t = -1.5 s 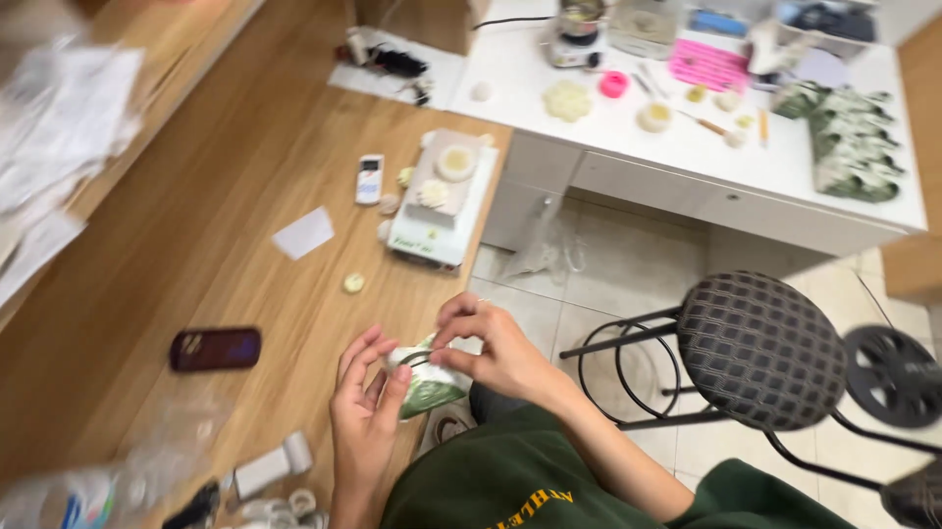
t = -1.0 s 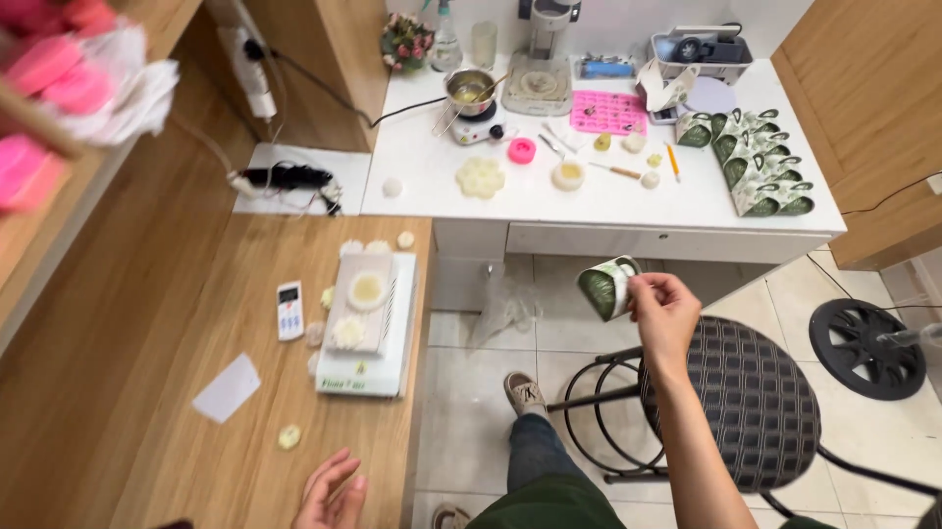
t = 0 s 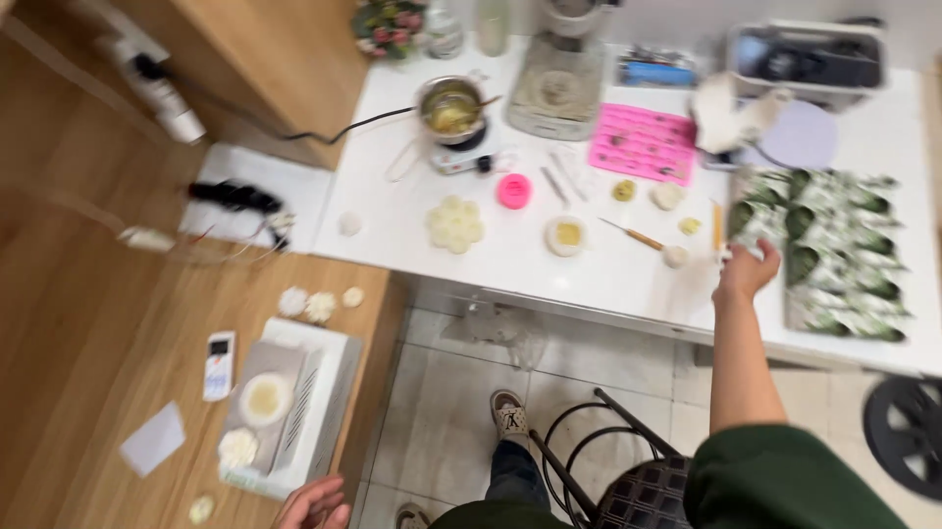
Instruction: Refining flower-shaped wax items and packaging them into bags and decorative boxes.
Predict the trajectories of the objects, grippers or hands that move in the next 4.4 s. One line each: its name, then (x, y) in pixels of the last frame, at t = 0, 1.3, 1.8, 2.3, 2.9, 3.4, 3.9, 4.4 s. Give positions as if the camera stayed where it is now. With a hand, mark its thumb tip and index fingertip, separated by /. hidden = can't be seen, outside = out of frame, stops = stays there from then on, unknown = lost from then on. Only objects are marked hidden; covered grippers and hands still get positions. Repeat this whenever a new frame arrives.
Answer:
right hand: (730, 246)/(754, 238) outside outside outside outside outside outside (274, 468)/(271, 447)

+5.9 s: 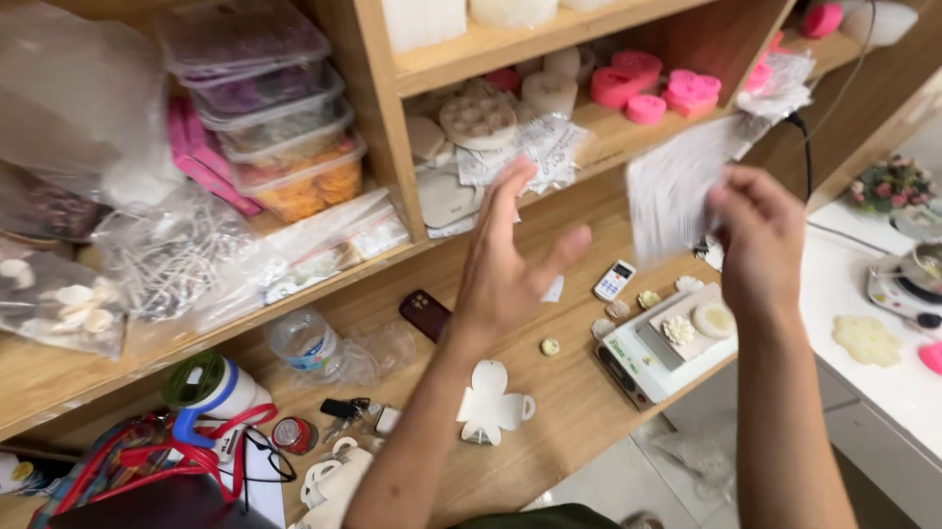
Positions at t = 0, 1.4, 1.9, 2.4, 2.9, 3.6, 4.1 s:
small printed white bag: (681, 191) (561, 420) (567, 419) (561, 422) (555, 415) (556, 426) (562, 446)
left hand: (582, 238)/(535, 168) (544, 414)/(540, 376) (549, 415)/(541, 356) (550, 407)/(547, 358) (544, 401)/(538, 355) (553, 404)/(542, 360) (559, 412)/(551, 363)
right hand: (714, 192)/(711, 185) (619, 416)/(585, 389) (578, 403)/(583, 378) (580, 409)/(577, 397) (629, 363)/(628, 362) (588, 384)/(587, 389) (576, 422)/(566, 413)

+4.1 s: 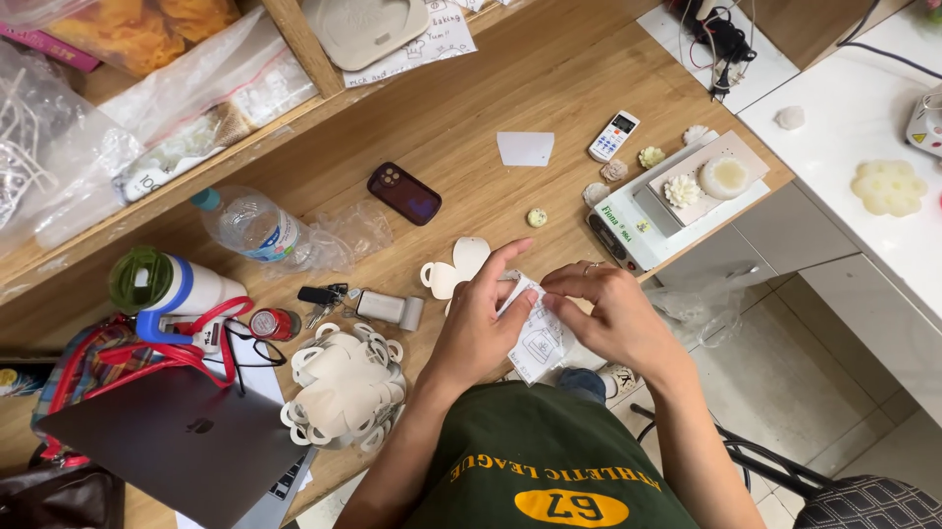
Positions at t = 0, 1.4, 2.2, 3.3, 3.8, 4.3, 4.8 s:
small printed white bag: (536, 329) (513, 319) (501, 306) (535, 304) (548, 317) (524, 308) (529, 288)
white wax flower: (680, 190) (671, 193) (531, 282) (565, 234) (546, 260) hidden hidden
left hand: (534, 295)/(529, 239) (491, 312)/(498, 254) (483, 294)/(482, 232) (495, 280)/(517, 268) (522, 303)/(522, 262) (495, 277)/(515, 253) (482, 272)/(501, 255)
right hand: (554, 304)/(544, 293) (658, 224)/(678, 180) (547, 304)/(539, 244) (565, 238)/(575, 217) (541, 268)/(553, 229) (539, 283)/(535, 261) (568, 260)/(563, 240)

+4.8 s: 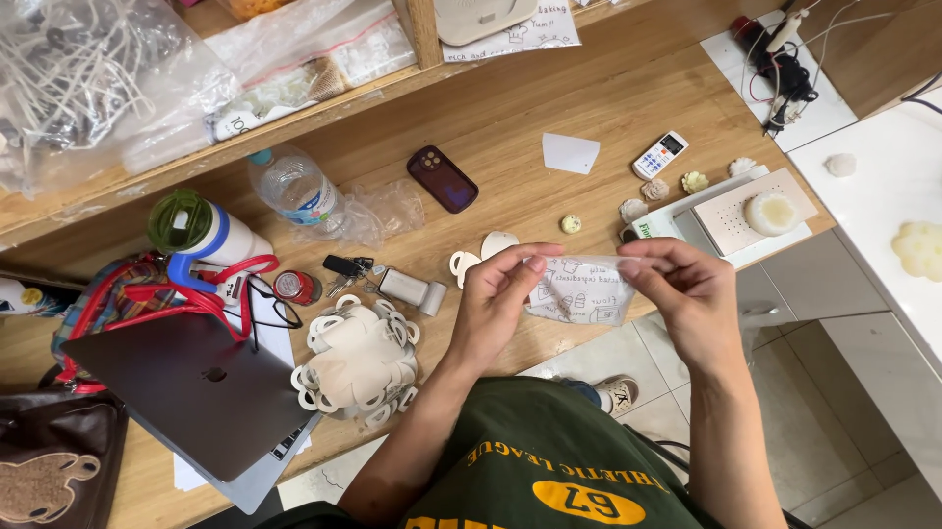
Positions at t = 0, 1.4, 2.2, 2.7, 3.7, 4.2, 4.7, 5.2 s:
small printed white bag: (580, 289) (585, 317) (579, 299) (590, 300) (599, 288) (619, 316) (587, 281) (588, 282)
left hand: (539, 264)/(558, 251) (575, 300)/(585, 247) (537, 280)/(560, 271) (590, 297)/(584, 222) (556, 263)/(574, 253) (592, 291)/(583, 227) (559, 251)/(565, 263) (556, 247)/(559, 247)
right hand: (624, 270)/(622, 249) (638, 294)/(620, 269) (658, 315)/(633, 295) (605, 296)/(597, 272) (634, 269)/(626, 251) (626, 283)/(611, 249) (638, 283)/(616, 260) (640, 268)/(625, 243)

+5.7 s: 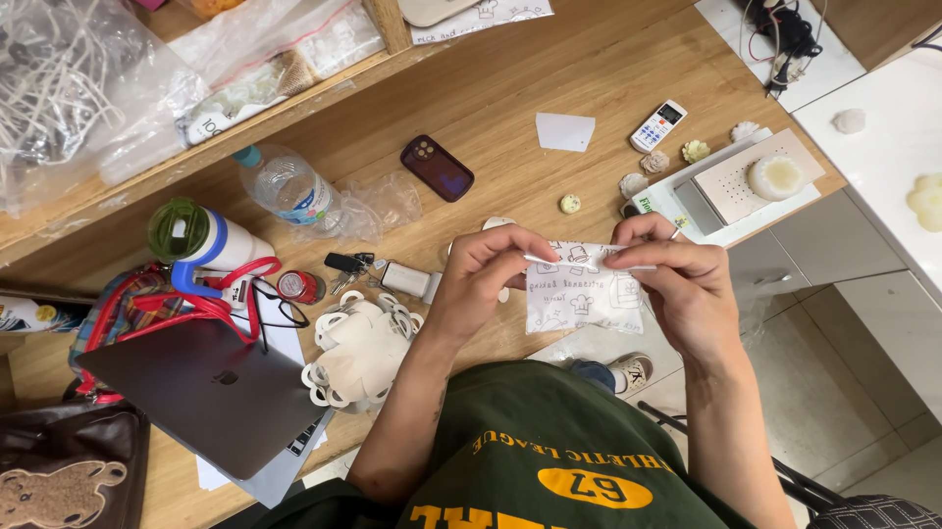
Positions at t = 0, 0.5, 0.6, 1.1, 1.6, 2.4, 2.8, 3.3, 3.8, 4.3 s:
petal-shaped foldable gift box, white inside and green outside: (495, 229) (495, 229) (495, 229) (495, 229) (495, 229) (495, 229) (495, 229) (503, 263) (509, 293) (515, 287)
small printed white bag: (583, 287) (576, 298) (584, 280) (593, 257) (589, 267) (591, 243) (576, 245) (563, 270) (521, 307) (515, 295)
white wax flower: hidden hidden hidden hidden hidden hidden (573, 246) (560, 274) hidden hidden
left hand: (528, 256)/(551, 258) (572, 284)/(586, 223) (572, 277)/(563, 187) (572, 256)/(575, 237) (560, 243)/(563, 230) (582, 265)/(569, 239) (548, 244)/(549, 252) (488, 279)/(444, 250) (497, 280)/(486, 265) (510, 303)/(487, 269)
right hand: (635, 273)/(621, 262) (592, 298)/(583, 270) (596, 279)/(587, 249) (619, 239)/(624, 213) (612, 247)/(608, 220) (646, 231)/(615, 229) (607, 236)/(594, 241) (588, 254)/(585, 263) (519, 291)/(529, 293) (527, 280)/(534, 286)

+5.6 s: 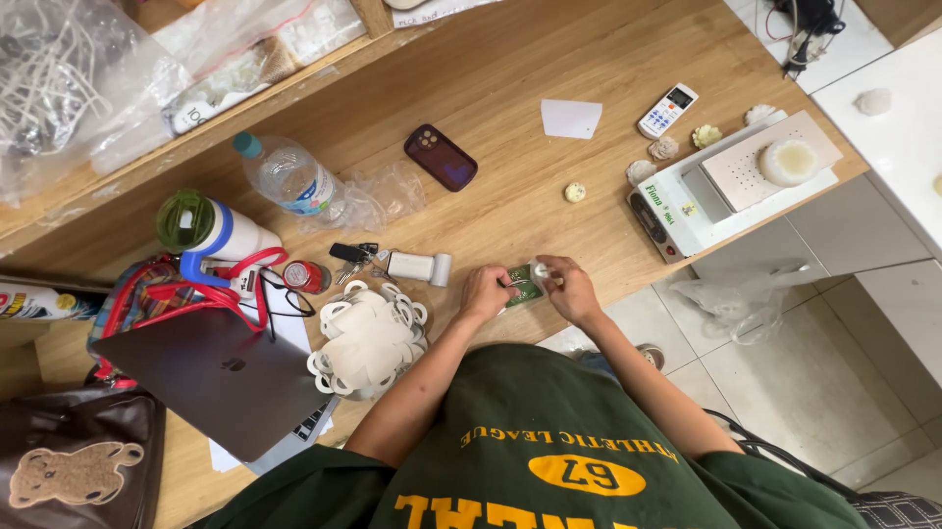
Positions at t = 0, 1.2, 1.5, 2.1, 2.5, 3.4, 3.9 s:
left hand: (518, 291)/(507, 286) (516, 292)/(510, 287) (522, 293)/(520, 263) (515, 291)/(512, 278) (514, 288)/(514, 272) (498, 268)/(490, 264) (511, 282)/(507, 270)
right hand: (547, 283)/(541, 255) (536, 291)/(529, 272) (530, 293)/(521, 279) (531, 284)/(526, 277) stops

